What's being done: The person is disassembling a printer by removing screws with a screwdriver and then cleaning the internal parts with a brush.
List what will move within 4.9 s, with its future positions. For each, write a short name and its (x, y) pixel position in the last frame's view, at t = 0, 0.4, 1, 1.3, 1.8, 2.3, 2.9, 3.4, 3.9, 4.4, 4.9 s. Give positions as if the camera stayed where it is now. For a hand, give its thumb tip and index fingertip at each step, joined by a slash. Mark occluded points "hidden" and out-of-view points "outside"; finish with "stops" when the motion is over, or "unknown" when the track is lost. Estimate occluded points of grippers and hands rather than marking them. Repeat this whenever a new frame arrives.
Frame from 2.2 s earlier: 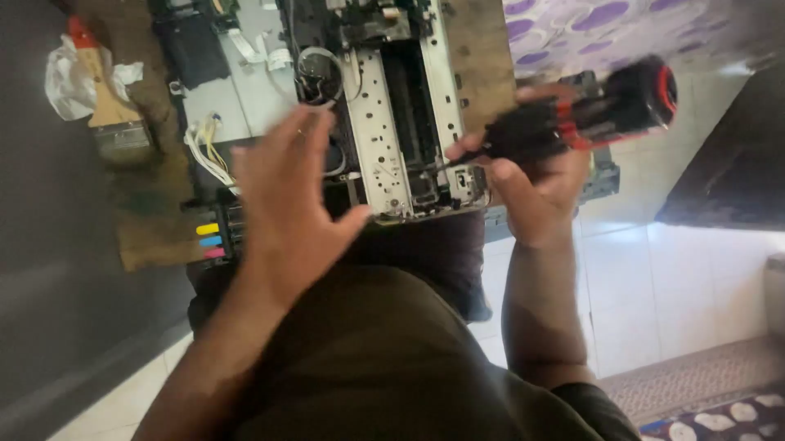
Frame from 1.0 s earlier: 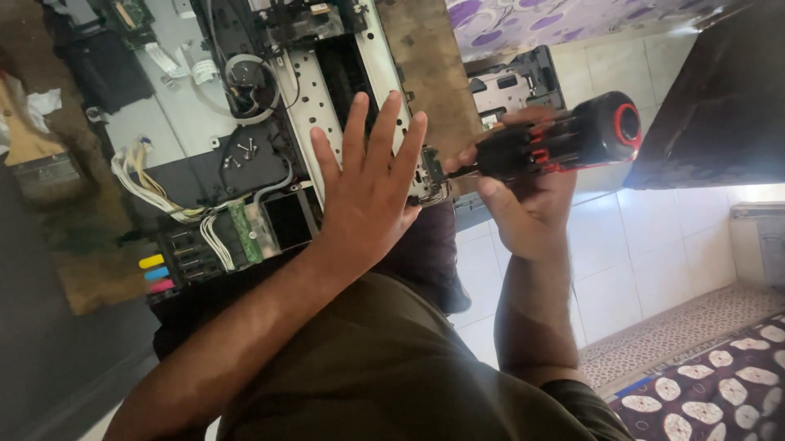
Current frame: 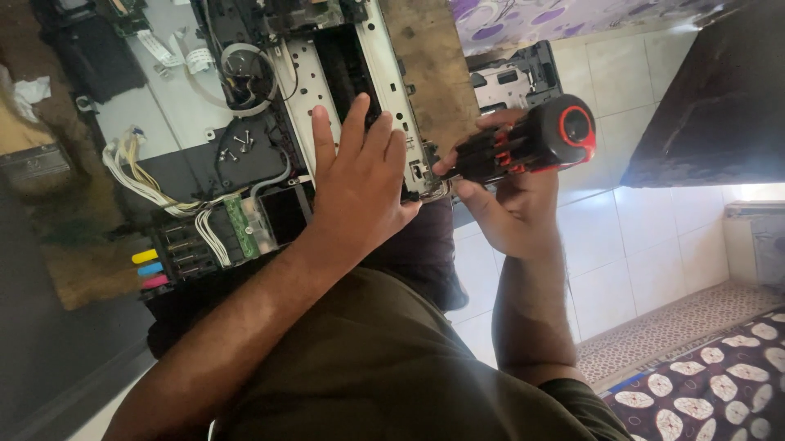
black and red screwdriver: (525, 143) (521, 159) (515, 151) (508, 144) (520, 153) (501, 166) (511, 154) (505, 167) (503, 173) (506, 161) (519, 164)
right hand: (458, 185)/(486, 120) (454, 187)/(511, 114) (470, 193)/(541, 81) (477, 195)/(555, 67) (508, 173)/(541, 96) (481, 191)/(517, 114) (476, 196)/(518, 80) (499, 196)/(502, 122) (502, 204)/(492, 132) (491, 182)/(503, 122) (480, 181)/(525, 96)

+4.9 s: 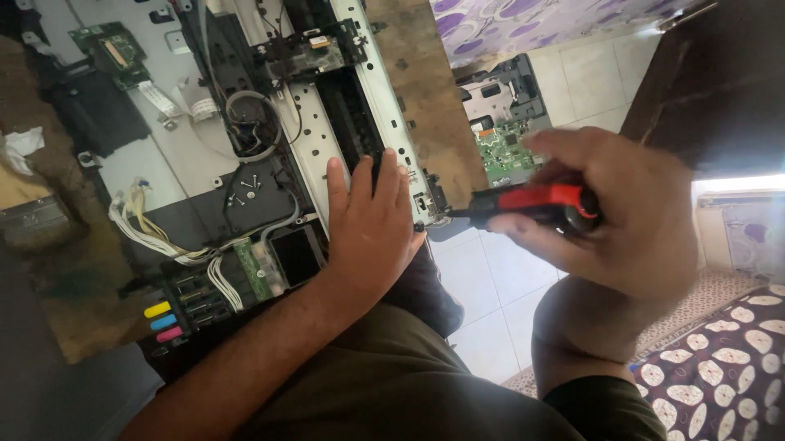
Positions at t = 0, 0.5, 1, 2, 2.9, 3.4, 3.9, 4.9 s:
black and red screwdriver: (534, 207) (520, 190) (522, 198) (527, 193) (522, 180) (529, 201) (523, 209) (534, 205)
right hand: (495, 223)/(536, 144) (479, 219)/(524, 140) (512, 216)/(515, 133) (490, 226)/(526, 141) (509, 219)/(531, 115) (516, 227)/(524, 151) (500, 230)/(522, 172) (486, 224)/(539, 149)

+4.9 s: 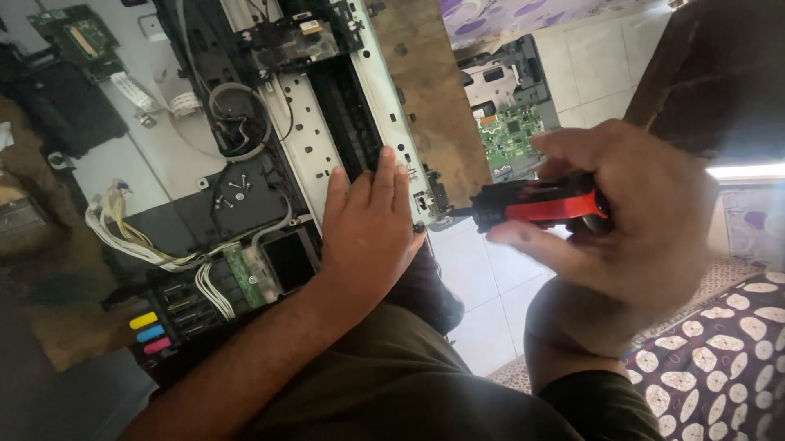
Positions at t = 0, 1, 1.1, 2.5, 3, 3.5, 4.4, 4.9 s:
black and red screwdriver: (540, 205) (526, 219) (530, 205) (536, 207) (524, 203) (533, 201) (594, 211) (584, 215)
left hand: (415, 226)/(398, 162) (415, 227)/(397, 161) (416, 227)/(398, 162) (417, 227)/(398, 163) (417, 228)/(398, 163) (417, 226)/(400, 159) (228, 191)/(218, 167) (249, 175)/(237, 162)
right hand: (488, 224)/(547, 143) (509, 243)/(529, 177) (492, 232)/(540, 139) (489, 231)/(549, 140) (481, 234)/(515, 164) (493, 224)/(562, 158) (507, 221)/(541, 170) (495, 229)/(525, 175)

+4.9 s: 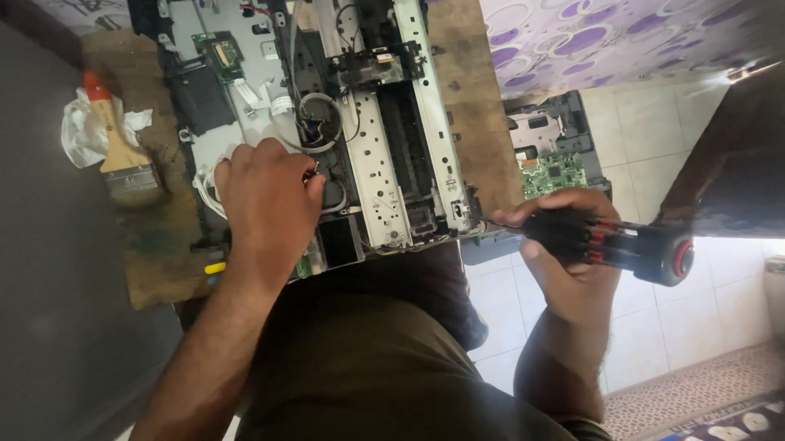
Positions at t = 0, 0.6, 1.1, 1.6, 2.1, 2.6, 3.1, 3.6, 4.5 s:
black and red screwdriver: (601, 241) (593, 236) (590, 237) (614, 245) (563, 260) (537, 258) (522, 255) (521, 259) (509, 254)
small silver screw: hidden hidden hidden (283, 174) (378, 226) (388, 236) (399, 243) (405, 253) (405, 259)
left hand: (317, 179)/(310, 167) (317, 180)/(311, 166) (315, 181)/(313, 176) (276, 183)/(269, 172) (369, 233)/(376, 223) (383, 244)/(385, 237) (393, 246)/(399, 241) (397, 252)/(408, 226) (400, 257)/(388, 184)
right hand: (521, 246)/(551, 201) (517, 243)/(545, 200) (515, 242)/(544, 199) (537, 252)/(563, 204) (480, 276)/(500, 220) (460, 274)/(478, 222) (443, 273)/(465, 221) (446, 275)/(463, 228) (445, 270)/(462, 228)

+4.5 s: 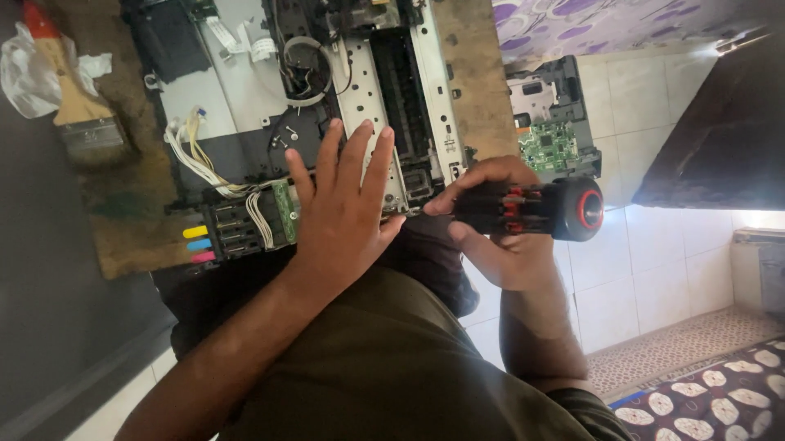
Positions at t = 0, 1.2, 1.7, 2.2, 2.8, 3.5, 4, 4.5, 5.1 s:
black and red screwdriver: (521, 209) (497, 210) (486, 209) (481, 200) (462, 212) (469, 212) (471, 216) (474, 208) (476, 223)
small silver screw: (406, 213) (399, 219) (399, 220) (394, 226) (395, 221) (401, 221) (399, 223) stops
right hand: (450, 226)/(471, 180) (433, 229)/(446, 185) (428, 229)/(436, 186) (483, 235)/(487, 137) (454, 241)/(466, 156) (424, 248)/(449, 152) (460, 245)/(448, 161) (438, 239)/(466, 144) (454, 249)/(456, 140)

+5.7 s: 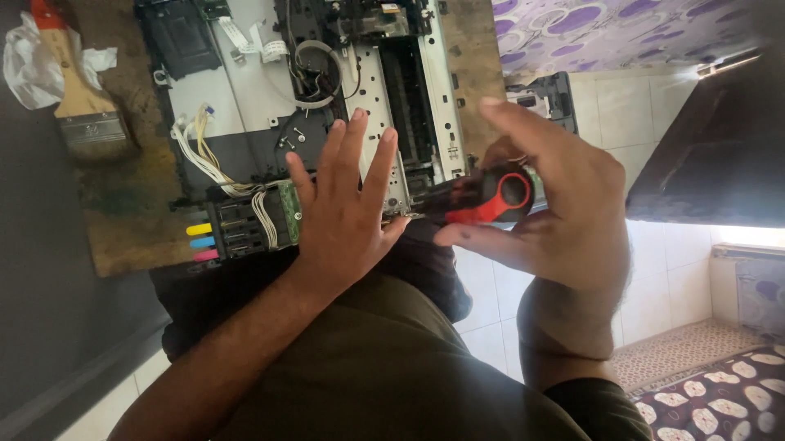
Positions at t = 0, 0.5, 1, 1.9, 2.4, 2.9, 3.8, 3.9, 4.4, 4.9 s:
right hand: (431, 241)/(492, 105) (467, 226)/(455, 143) (438, 225)/(464, 131) (424, 240)/(466, 125) (465, 231)/(466, 136) (437, 234)/(464, 139) (433, 220)/(472, 134) (449, 225)/(455, 143) (448, 229)/(458, 150) (438, 218)/(482, 117)

